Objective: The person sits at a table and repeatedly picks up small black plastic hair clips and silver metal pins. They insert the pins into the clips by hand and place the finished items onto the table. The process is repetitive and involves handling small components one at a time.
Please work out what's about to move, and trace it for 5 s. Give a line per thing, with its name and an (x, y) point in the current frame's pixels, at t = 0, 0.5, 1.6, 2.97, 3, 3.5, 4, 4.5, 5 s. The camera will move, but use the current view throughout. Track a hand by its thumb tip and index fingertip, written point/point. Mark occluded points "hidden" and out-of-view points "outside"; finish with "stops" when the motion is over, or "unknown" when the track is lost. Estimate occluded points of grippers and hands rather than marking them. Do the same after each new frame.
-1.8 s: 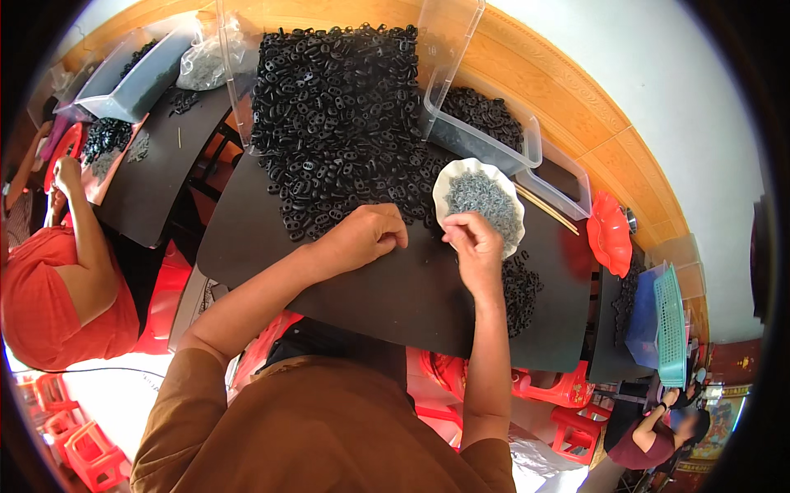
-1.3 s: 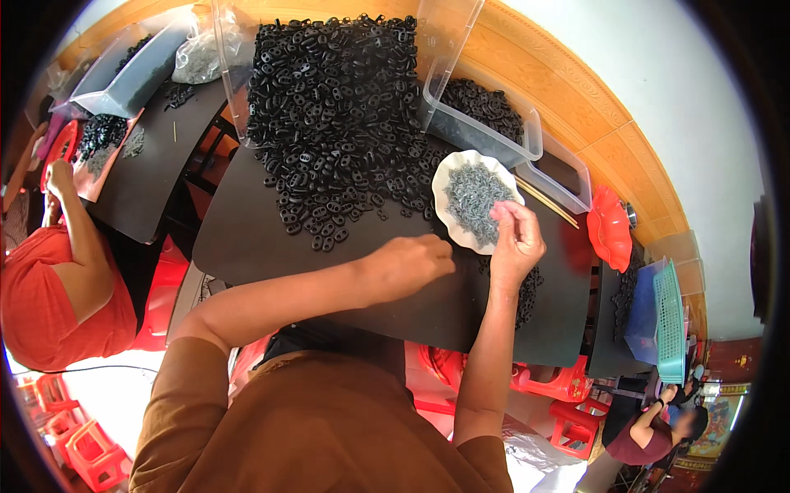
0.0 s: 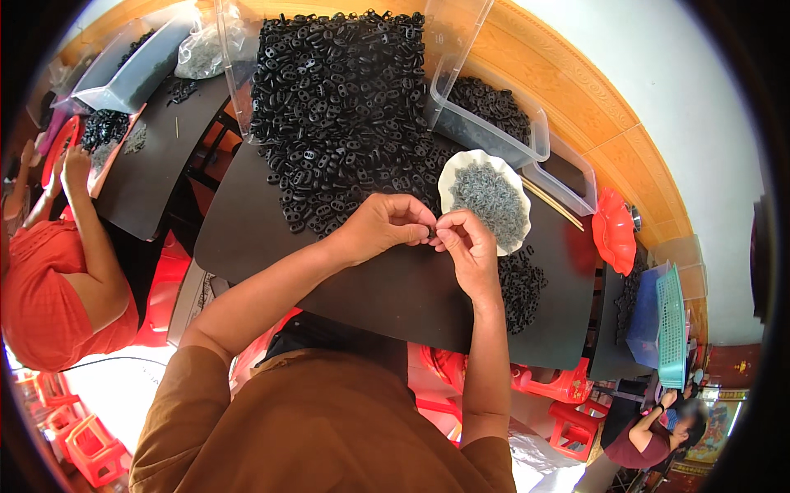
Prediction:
left hand: (426, 231)/(430, 225) (424, 222)/(426, 219) (424, 229)/(426, 225) (426, 226)/(425, 222) (426, 223)/(425, 219) (427, 224)/(426, 220) (423, 214)/(423, 211) (408, 180)/(413, 176) (386, 239)/(393, 234)
right hand: (439, 228)/(439, 228) (432, 225)/(431, 226) (438, 227)/(440, 223) (436, 227)/(442, 215) (436, 226)/(443, 211) (434, 227)/(437, 218) stops

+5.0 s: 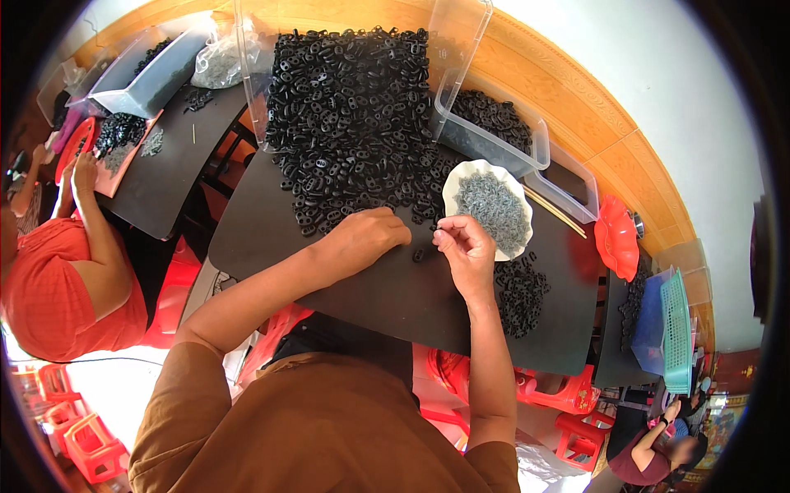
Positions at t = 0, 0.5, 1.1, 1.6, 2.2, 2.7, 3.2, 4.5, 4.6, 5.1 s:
black plastic clip piece: (434, 228) (448, 223) (422, 235) stops
black plastic clip piece: (418, 256) (424, 257) (422, 223) stops
left hand: (393, 244)/(400, 239) (422, 265)/(425, 252) (412, 222)/(418, 216) (413, 230)/(419, 224) (412, 231)/(418, 225) (413, 231)/(417, 226) (411, 228)/(416, 223) (413, 225)/(420, 210) (411, 218)/(417, 205) (409, 227)/(415, 219)
right hand: (437, 233)/(440, 227) (451, 228)/(454, 222) (421, 243)/(426, 231) (419, 244)/(429, 225) stops

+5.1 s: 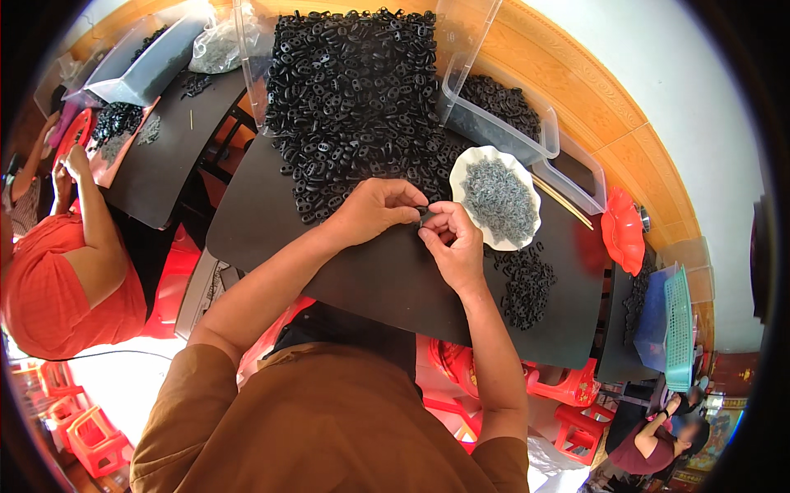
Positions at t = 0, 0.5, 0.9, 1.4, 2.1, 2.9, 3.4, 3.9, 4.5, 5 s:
black plastic clip piece: (425, 213) (425, 219) (421, 223) (422, 225) (422, 231) (422, 232) (429, 225) hidden hidden hidden
left hand: (415, 214)/(420, 205) (415, 222)/(420, 216) (414, 226)/(421, 218) (413, 227)/(419, 220) (412, 229)/(418, 224) (412, 233)/(415, 227) (418, 221)/(425, 220) (411, 209)/(416, 203) (420, 217)/(424, 207) (423, 216)/(424, 213)
right hand: (422, 231)/(430, 209) (422, 231)/(431, 209) (420, 232)/(427, 212) (424, 232)/(430, 218) (426, 236)/(429, 228) (426, 238)/(430, 237) (432, 231)/(437, 226) (518, 121)/(525, 113) (490, 209)/(493, 200) (491, 206)/(494, 198)

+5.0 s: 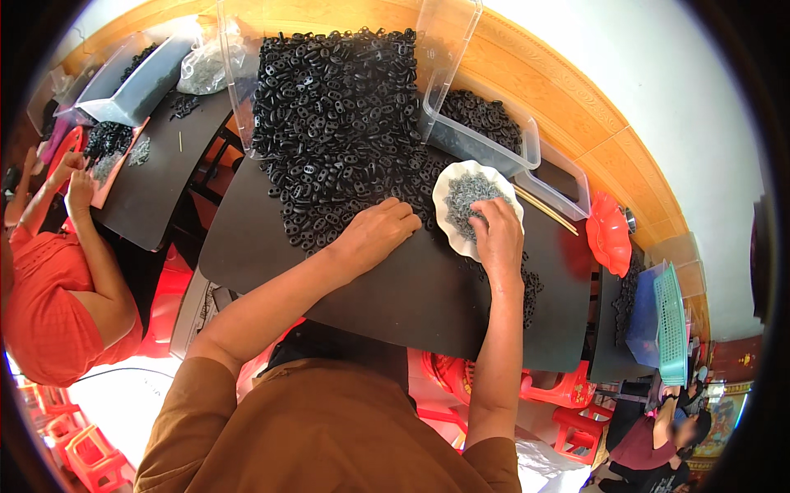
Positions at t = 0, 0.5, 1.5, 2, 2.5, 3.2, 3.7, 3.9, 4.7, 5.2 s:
black plastic clip piece: hidden hidden (419, 228) (417, 227) (417, 225) (420, 232) (425, 235) (424, 232) (419, 241) (417, 244)
small silver metal pin: hidden hidden hidden hidden hidden (470, 217) (439, 229) (429, 233) (421, 240) hidden
right hand: (475, 219)/(477, 211) (465, 216)/(465, 212) (462, 219)/(463, 218) (464, 222)/(466, 219) (473, 233)/(471, 229) (470, 216)/(470, 212) (442, 230)/(444, 228) (433, 234)/(436, 231) (425, 239)/(427, 237) (423, 244)/(423, 239)

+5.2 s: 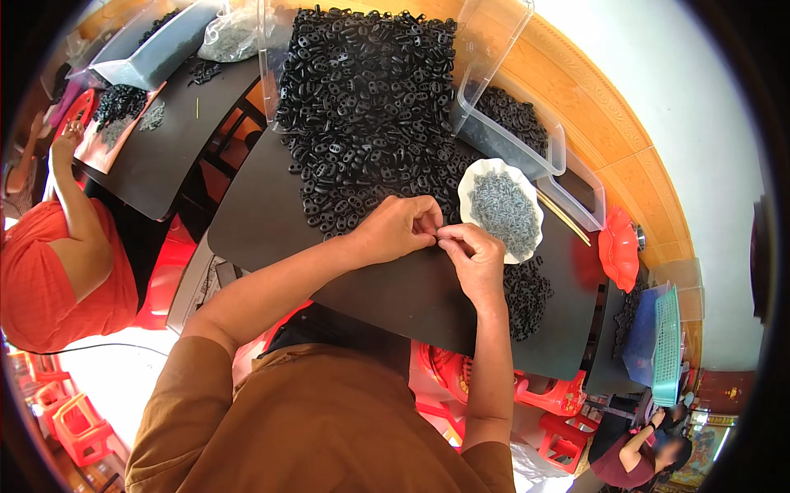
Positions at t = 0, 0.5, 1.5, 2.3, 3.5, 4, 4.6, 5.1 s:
black plastic clip piece: (437, 238) (439, 237) (428, 240) (429, 241) (425, 242) stops
left hand: (430, 240)/(433, 226) (431, 240)/(432, 226) (416, 181)/(427, 173) (416, 236)/(421, 229) (416, 241)/(422, 234) stops
right hand: (443, 239)/(444, 233) (446, 236)/(448, 233) (430, 246)/(432, 230) (425, 244)/(440, 229) (426, 249)/(434, 233) (427, 248)/(430, 241) (427, 249)/(432, 247) (427, 248)/(433, 248)

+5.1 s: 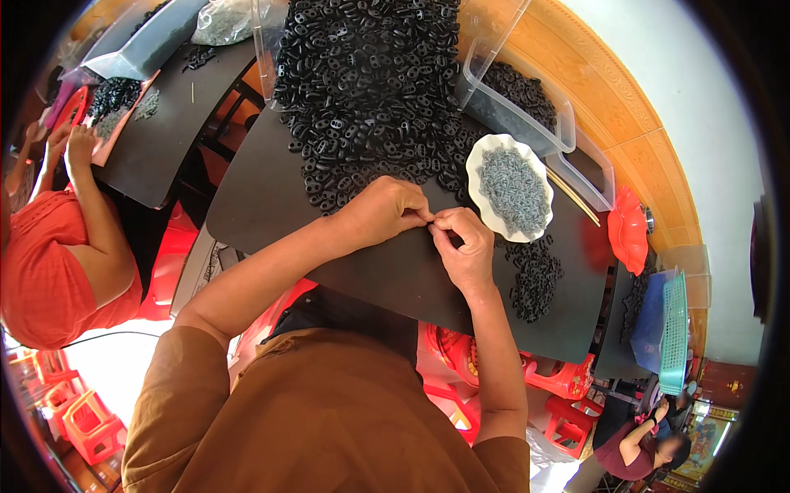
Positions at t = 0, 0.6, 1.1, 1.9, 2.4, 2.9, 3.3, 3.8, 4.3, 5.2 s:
small silver metal pin: hidden hidden hidden hidden hidden hidden (484, 189) (450, 202) (444, 204) (454, 203)
left hand: (423, 223)/(428, 216) (422, 223)/(427, 217) (421, 222)/(428, 216) (427, 212)/(438, 195) (437, 188)/(441, 181) (436, 192)/(440, 191) (440, 197)/(443, 195) (442, 199)/(441, 192) (439, 201)/(439, 200) (437, 205)/(437, 203)
right hand: (435, 226)/(441, 225) (434, 226)/(440, 227) (434, 226)/(440, 224) (521, 174)/(523, 167) (499, 204)/(502, 197) (500, 192)/(504, 194) (485, 195)/(488, 189) (448, 206)/(450, 201) (441, 210)/(446, 206) (459, 200)/(460, 197)

